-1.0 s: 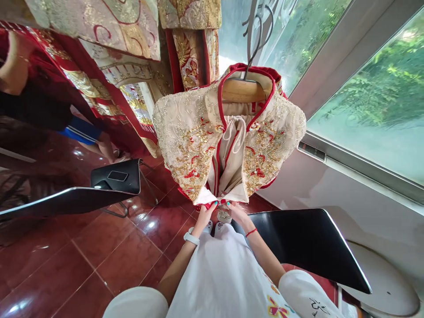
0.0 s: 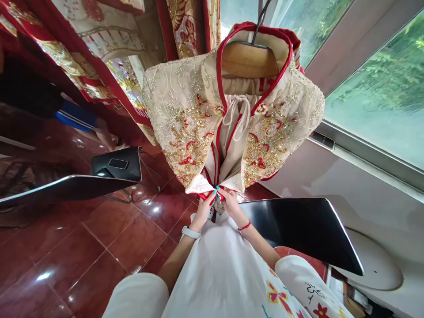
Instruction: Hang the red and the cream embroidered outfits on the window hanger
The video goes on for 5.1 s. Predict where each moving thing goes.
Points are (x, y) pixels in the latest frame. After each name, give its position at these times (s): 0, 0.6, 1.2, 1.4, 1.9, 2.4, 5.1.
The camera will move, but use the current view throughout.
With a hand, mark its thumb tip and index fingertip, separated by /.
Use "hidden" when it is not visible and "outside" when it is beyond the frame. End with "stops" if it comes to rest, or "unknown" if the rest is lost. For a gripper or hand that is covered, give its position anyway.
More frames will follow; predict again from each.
cream embroidered jacket with red trim: (230, 122) (231, 122) (231, 121) (231, 121) (232, 122) (231, 126) (232, 131)
right hand: (219, 187)/(220, 193) (219, 197)/(221, 202) (220, 196)/(221, 199) (219, 196)/(220, 200) (217, 193)/(221, 198) (223, 171)/(228, 176) (229, 161)/(230, 166)

